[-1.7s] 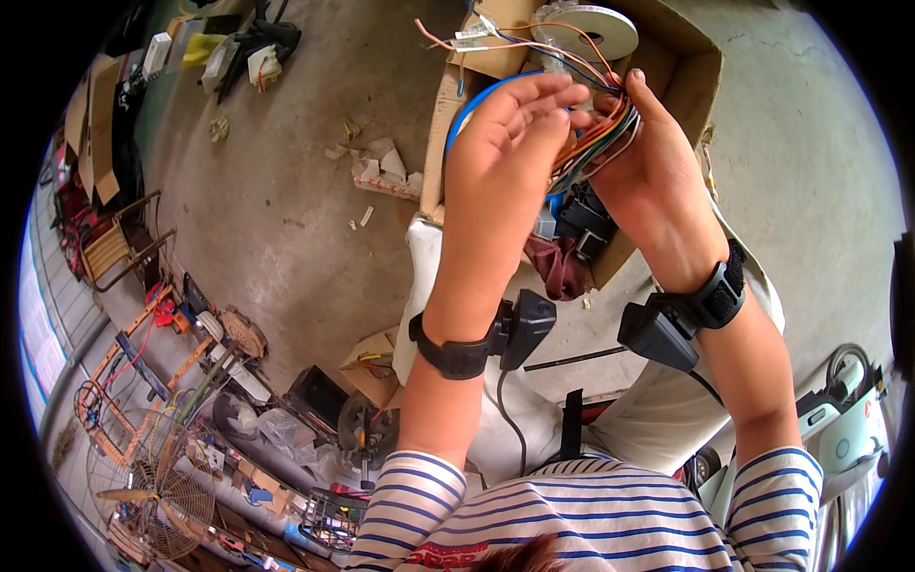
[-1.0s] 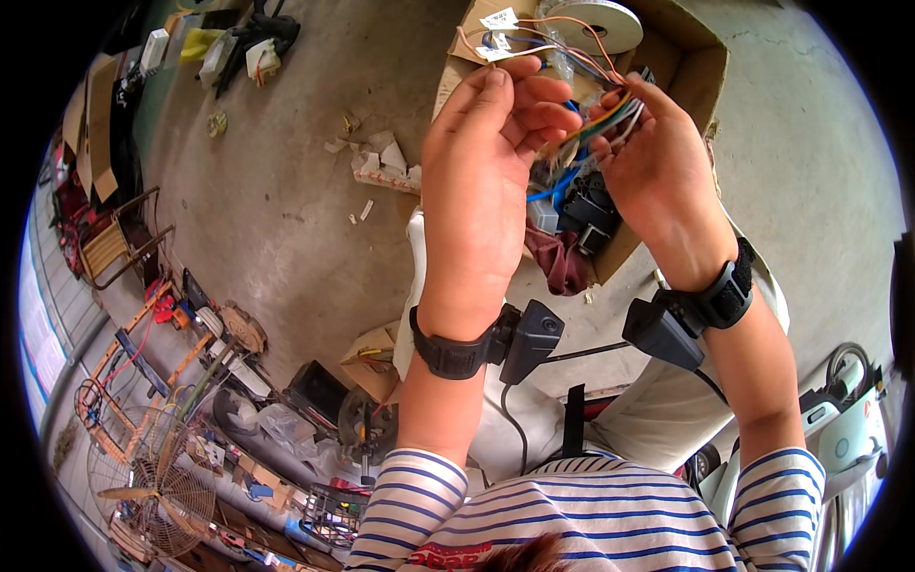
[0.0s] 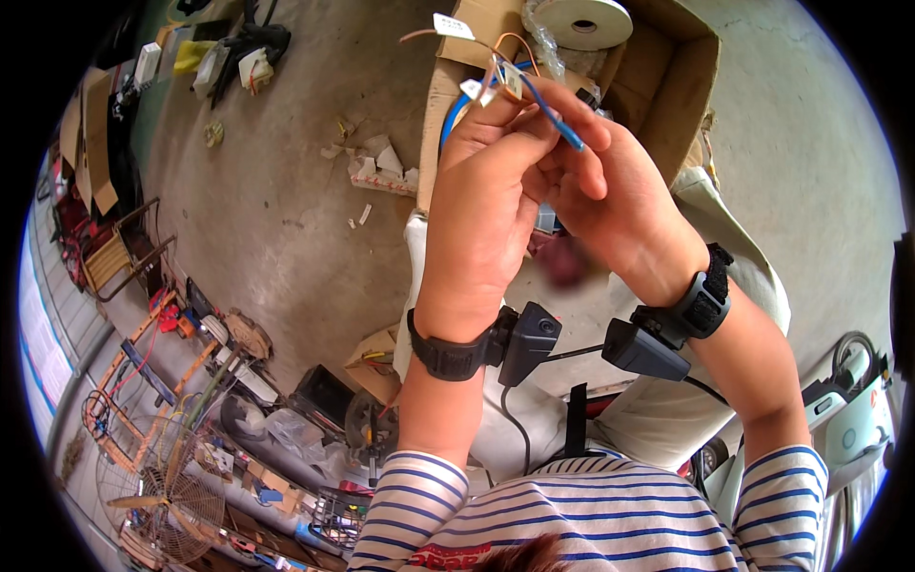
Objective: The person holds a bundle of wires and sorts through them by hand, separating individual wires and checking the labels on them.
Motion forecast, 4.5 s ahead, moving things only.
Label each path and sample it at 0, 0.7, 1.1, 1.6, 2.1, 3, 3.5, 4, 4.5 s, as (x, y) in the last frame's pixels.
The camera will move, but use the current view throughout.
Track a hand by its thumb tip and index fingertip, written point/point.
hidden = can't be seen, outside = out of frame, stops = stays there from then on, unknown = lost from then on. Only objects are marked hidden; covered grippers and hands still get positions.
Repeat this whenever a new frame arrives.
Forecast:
multicolored wire harness with labels: (540, 86) (547, 87) (570, 97) (592, 89) (589, 90) (573, 98) (567, 105) (578, 102) (600, 80)
left hand: (552, 110)/(572, 106) (505, 98)/(534, 51) (450, 105)/(489, 67) (490, 97)/(486, 84) (482, 94)/(468, 79) (418, 88)/(432, 88) (423, 80)/(429, 88) (426, 85)/(449, 94) (432, 85)/(443, 103)
right hand: (558, 111)/(549, 122) (566, 105)/(554, 107) (578, 97)/(563, 98) (590, 92)/(588, 86) (584, 96)/(582, 90) (570, 104)/(561, 98) (561, 107)/(555, 106) (576, 102)/(566, 93) (615, 84)/(610, 72)

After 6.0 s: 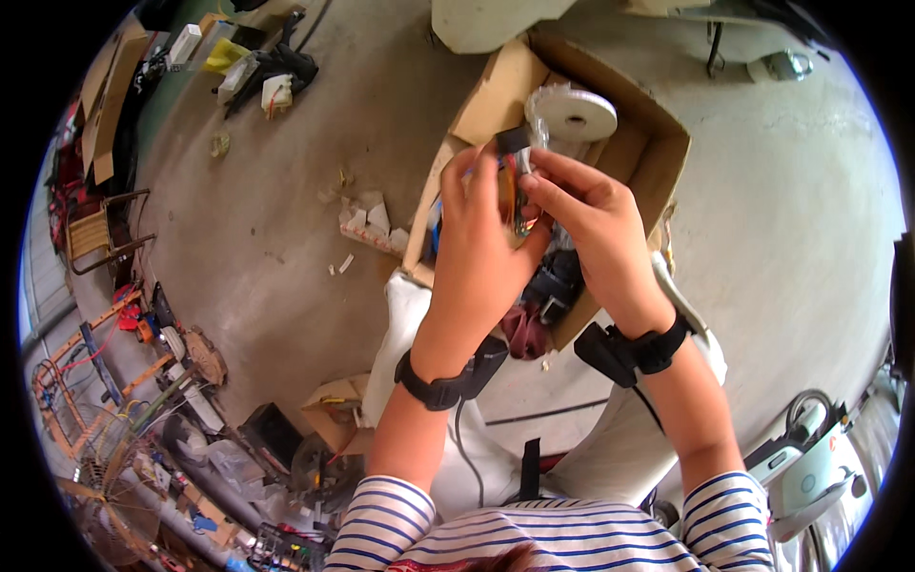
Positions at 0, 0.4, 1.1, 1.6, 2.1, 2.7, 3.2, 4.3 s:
multicolored wire harness with labels: (518, 179) (484, 174) (491, 196) (485, 173) (492, 172) (503, 180) (498, 177) (565, 167)
left hand: (535, 214)/(506, 144) (498, 191)/(475, 157) (492, 201)/(495, 171) (486, 183)/(472, 151) (490, 186)/(431, 123) (518, 197)/(474, 129) (505, 188)/(475, 132) (554, 185)/(556, 182)
right hand: (533, 181)/(522, 163) (512, 188)/(504, 167) (556, 186)/(530, 167) (539, 186)/(536, 170) (528, 199)/(522, 180) (537, 201)/(529, 178) (539, 184)/(528, 173) (576, 146)/(581, 124)

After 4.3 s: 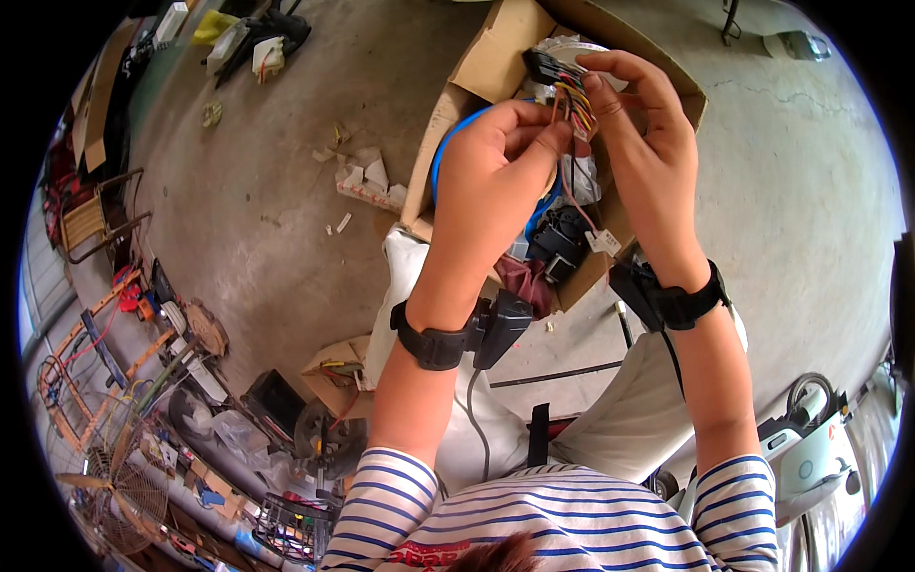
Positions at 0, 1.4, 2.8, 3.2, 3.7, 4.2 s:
multicolored wire harness with labels: (575, 109) (532, 102) (537, 102) (533, 109) (541, 98) (540, 90)
left hand: (562, 128)/(564, 126) (518, 120)/(535, 121) (520, 115)/(521, 109) (502, 112)/(508, 111) (522, 105)/(522, 103) (512, 100)/(529, 99)
right hand: (587, 86)/(592, 64) (555, 109)/(548, 107) (547, 118)/(554, 105) (546, 110)/(546, 108) (543, 105)/(545, 99) (560, 113)/(547, 109)

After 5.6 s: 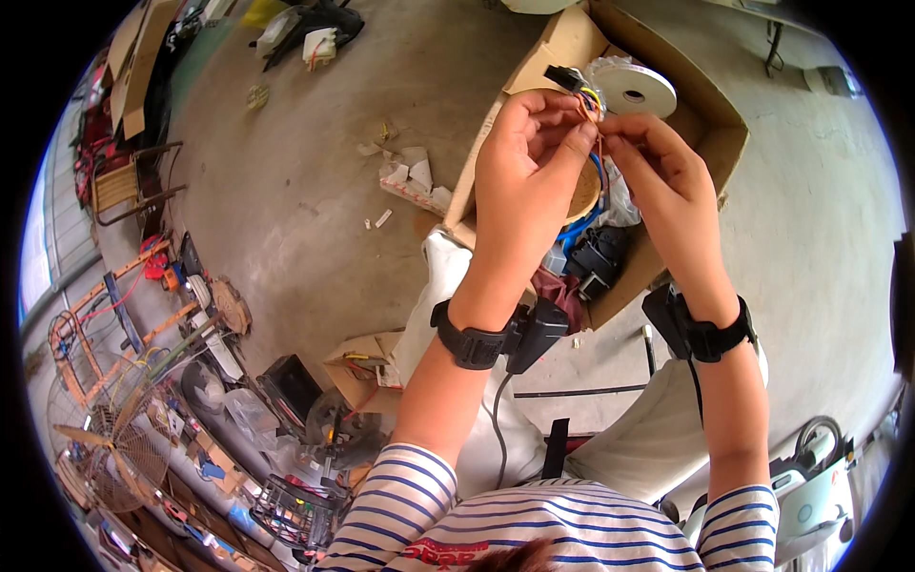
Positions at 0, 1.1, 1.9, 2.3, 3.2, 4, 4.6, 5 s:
multicolored wire harness with labels: (590, 114) (560, 124) (552, 144) (552, 138) (551, 151) (573, 125) (569, 125) (562, 124)
left hand: (592, 128)/(570, 105) (566, 167)/(566, 157) (566, 176)/(563, 175) (571, 175)/(562, 163) (588, 232)/(589, 202) (581, 200)/(575, 124) (557, 137)/(561, 117) (550, 130)/(555, 124)
right hand: (617, 144)/(604, 133) (581, 118)/(574, 111) (571, 146)/(559, 130) (562, 142)/(567, 137) (573, 152)/(573, 143) (596, 129)/(594, 123) (584, 138)/(581, 131) (578, 136)/(582, 126)

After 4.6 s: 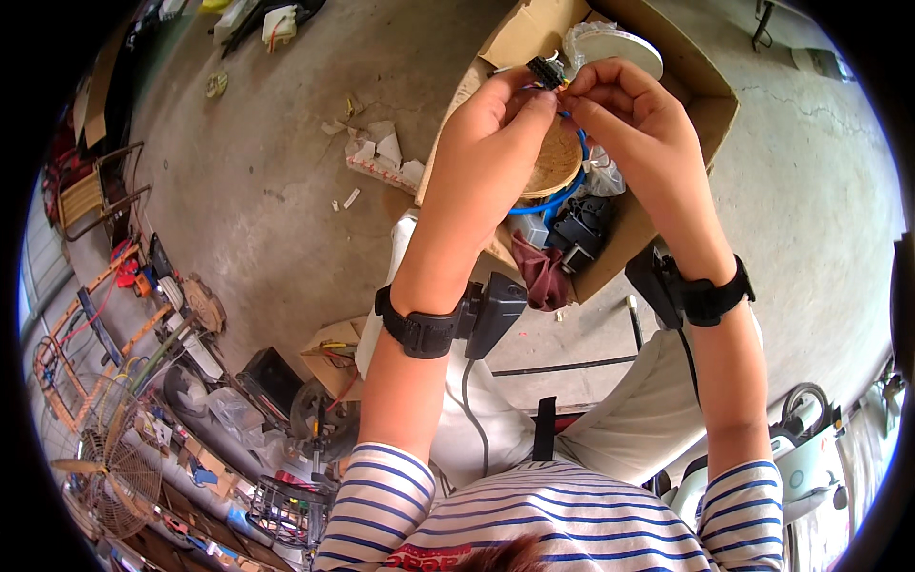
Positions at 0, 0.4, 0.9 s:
multicolored wire harness with labels: (559, 89) (552, 87) (555, 70)
left hand: (547, 101)/(548, 80) (539, 93)/(542, 87) (545, 81)/(553, 74)

